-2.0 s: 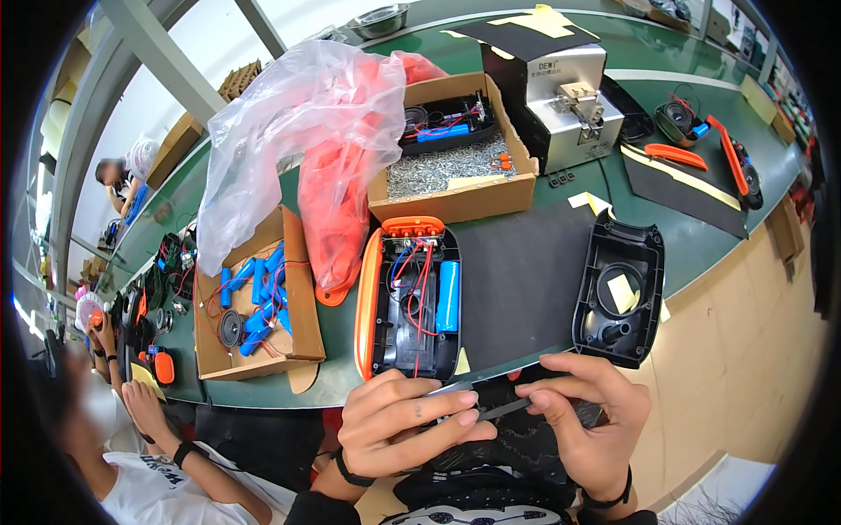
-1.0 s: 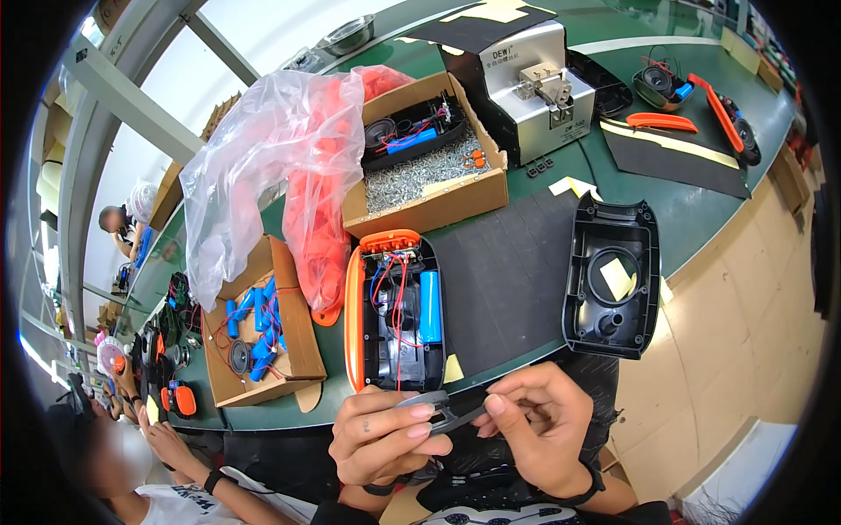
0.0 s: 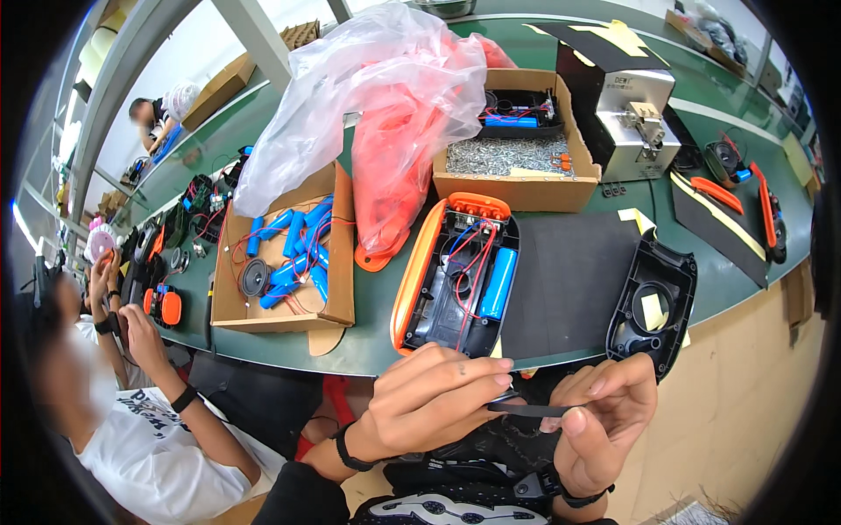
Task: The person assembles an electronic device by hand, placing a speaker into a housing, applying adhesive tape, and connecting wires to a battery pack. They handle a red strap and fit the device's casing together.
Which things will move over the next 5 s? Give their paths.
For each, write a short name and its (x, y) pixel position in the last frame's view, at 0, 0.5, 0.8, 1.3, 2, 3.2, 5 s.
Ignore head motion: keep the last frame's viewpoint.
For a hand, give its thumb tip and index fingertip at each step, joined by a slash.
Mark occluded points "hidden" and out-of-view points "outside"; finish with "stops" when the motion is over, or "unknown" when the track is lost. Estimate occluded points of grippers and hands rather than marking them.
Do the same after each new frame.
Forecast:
round black speaker driver: (499, 395) (489, 390) (484, 387) (473, 382) (470, 381) (454, 372) (469, 383)
black foam tape strip: (528, 409) (528, 398) (526, 394) (510, 396) (495, 399) (464, 383) (473, 360)
left hand: (503, 406)/(502, 375) (506, 406)/(500, 382) (506, 410)/(498, 393) (505, 422)/(497, 407) (490, 418)/(474, 401) (433, 385)/(391, 366) (456, 370)/(473, 337)
right hand: (570, 409)/(601, 382) (560, 388)/(587, 368) (550, 384)/(576, 365) (531, 385)/(550, 366) (524, 390)/(531, 375) (454, 407)/(480, 355) (517, 372)/(505, 356)

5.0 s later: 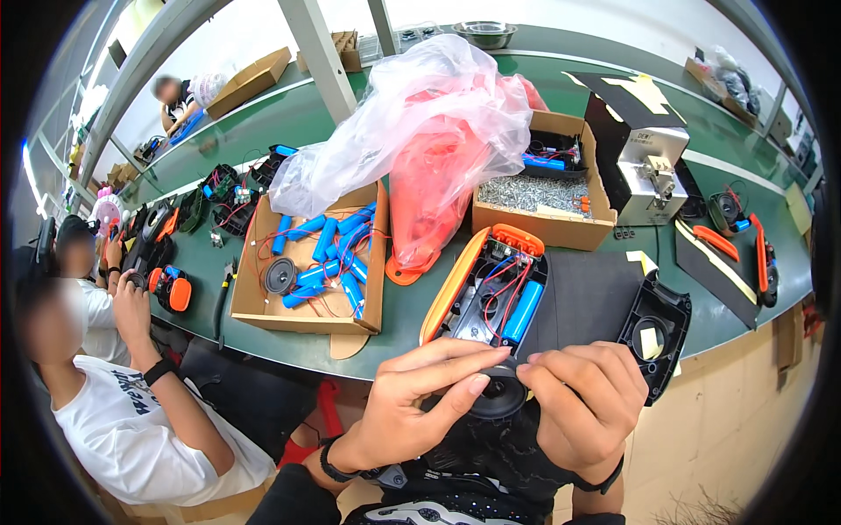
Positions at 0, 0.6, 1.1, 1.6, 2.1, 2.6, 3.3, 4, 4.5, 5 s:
round black speaker driver: (494, 391) (500, 394) (500, 392) (511, 399) (517, 403) (515, 399) (558, 392) (550, 353) stops
black foam tape strip: (499, 371) (508, 376) (510, 373) (523, 385) (524, 390) (523, 380) hidden hidden hidden hidden
left hand: (483, 380)/(500, 351) (487, 385)/(504, 360) (490, 380)/(506, 357) (494, 410)/(523, 377) (496, 409)/(527, 376) (503, 395)/(521, 361) (530, 423)/(556, 358) (437, 379)/(412, 348) (563, 432)/(560, 420) (677, 373)/(663, 339)
right hand: (536, 383)/(530, 368) (541, 394)/(537, 376) (531, 414)/(527, 385) (518, 404)/(536, 389) (536, 399)/(542, 381) (541, 388)/(545, 368) (566, 382)/(569, 355) (574, 350)/(576, 331) (650, 340)/(659, 328) (700, 255)/(703, 250)

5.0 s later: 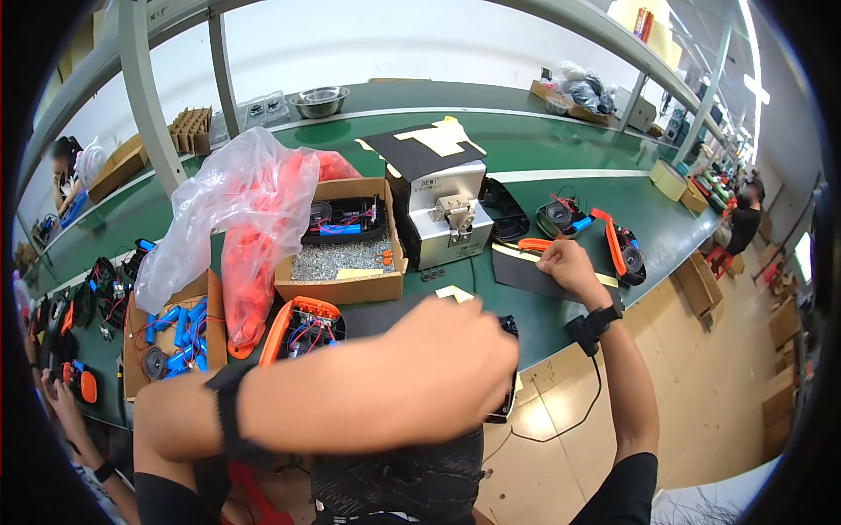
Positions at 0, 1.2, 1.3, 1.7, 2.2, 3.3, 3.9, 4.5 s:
black foam tape strip: hidden hidden hidden (534, 259) (529, 263) (556, 324) (400, 443) (402, 445)
long black foam tape sheet: (536, 273) (554, 283) (554, 283) (554, 283) (553, 282) (547, 285) stops
left hand: (495, 390)/(469, 364) (516, 302)/(528, 276) (516, 301)/(527, 275) (516, 302)/(527, 277) (513, 304)/(525, 277) (522, 288)/(519, 269) (397, 457)/(401, 430) (397, 459)/(381, 446)
right hand: (542, 265)/(545, 260) (538, 261)/(546, 268) (537, 258)/(545, 268) (541, 249)/(546, 262) (532, 257)/(542, 256) (564, 323)/(577, 289) (411, 445)/(417, 424) (412, 447)/(408, 440)

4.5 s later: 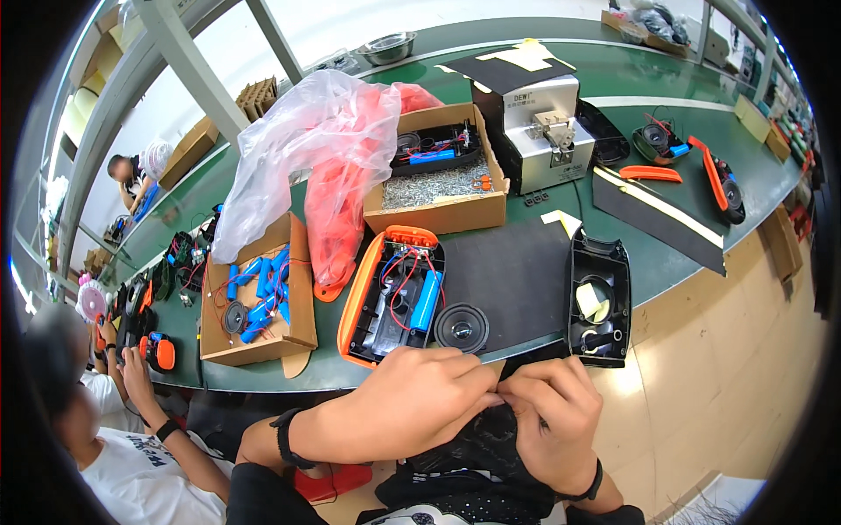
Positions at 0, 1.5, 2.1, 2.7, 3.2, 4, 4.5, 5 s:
round black speaker driver: (461, 329) (463, 358) (462, 358) (462, 359) (473, 357) (455, 351) (461, 366) (458, 377)
black foam tape strip: (501, 391) (466, 370) (463, 365) (466, 364) (479, 366) (476, 371) stops
left hand: (493, 408)/(478, 392) (458, 374)/(474, 343) (455, 373)/(478, 342) (456, 373)/(475, 342) (457, 374)/(460, 360) (447, 373)/(463, 359) stops
right hand: (510, 394)/(508, 385) (474, 367)/(490, 327) (471, 366)/(484, 325) (470, 366)/(487, 329) (478, 377)/(501, 351) (480, 377)/(476, 386) (481, 381)/(472, 389) (486, 373)/(477, 385)

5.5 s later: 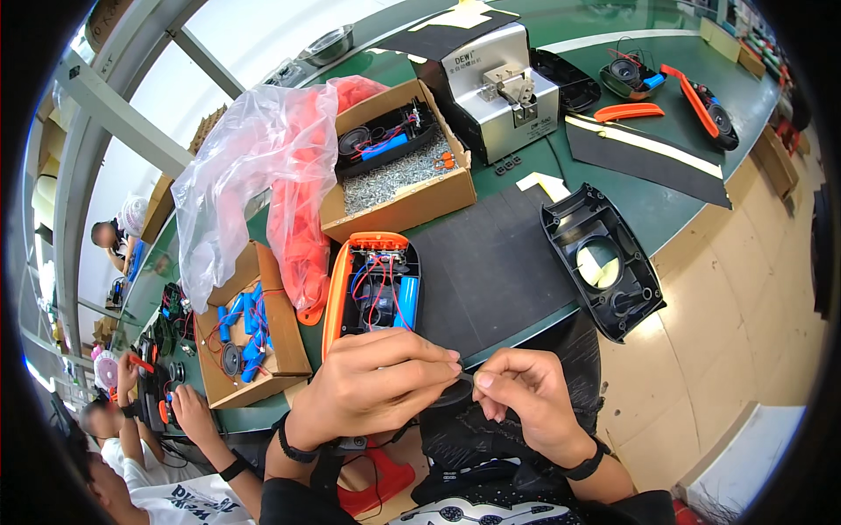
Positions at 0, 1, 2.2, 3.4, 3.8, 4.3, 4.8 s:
round black speaker driver: (449, 390) (446, 384) (445, 389) (442, 318) (443, 306) (478, 287) (496, 278)
black plastic housing cover: (602, 262) (602, 262) (602, 262) (586, 262) (498, 298) (443, 254) (508, 275)
black foam tape strip: (467, 377) (456, 363) (464, 370) hidden hidden hidden hidden
left hand: (445, 382)/(452, 369) (448, 374)/(455, 350) (445, 377)/(444, 362) (431, 304)/(421, 271) (446, 303)/(427, 261) (482, 341)/(463, 304) (531, 369)/(509, 338)
right hand: (478, 375)/(472, 389) (471, 369)/(475, 354) (476, 391)/(480, 365) (575, 322)/(627, 249) (502, 352)/(538, 272) (482, 323)/(447, 274) (526, 298)/(479, 260)

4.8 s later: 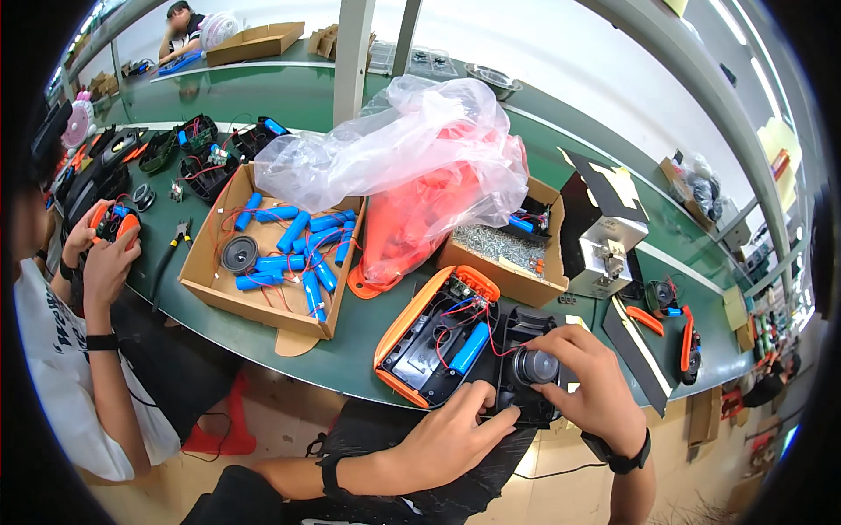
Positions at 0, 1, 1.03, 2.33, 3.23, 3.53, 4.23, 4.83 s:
black plastic housing cover: (528, 367) (536, 370) (536, 370) (536, 367) (546, 360) stops
left hand: (509, 437)/(510, 409) (512, 438)/(509, 411) (512, 438)/(510, 411) (509, 446)/(509, 422) (543, 416)/(555, 380) stops
right hand: (539, 390)/(536, 349) (538, 400)/(534, 359) (538, 401)/(534, 360) (545, 404)/(532, 369) (622, 217)/(622, 204) (629, 223)/(629, 216) (632, 233)/(641, 223) (635, 210)/(641, 205)

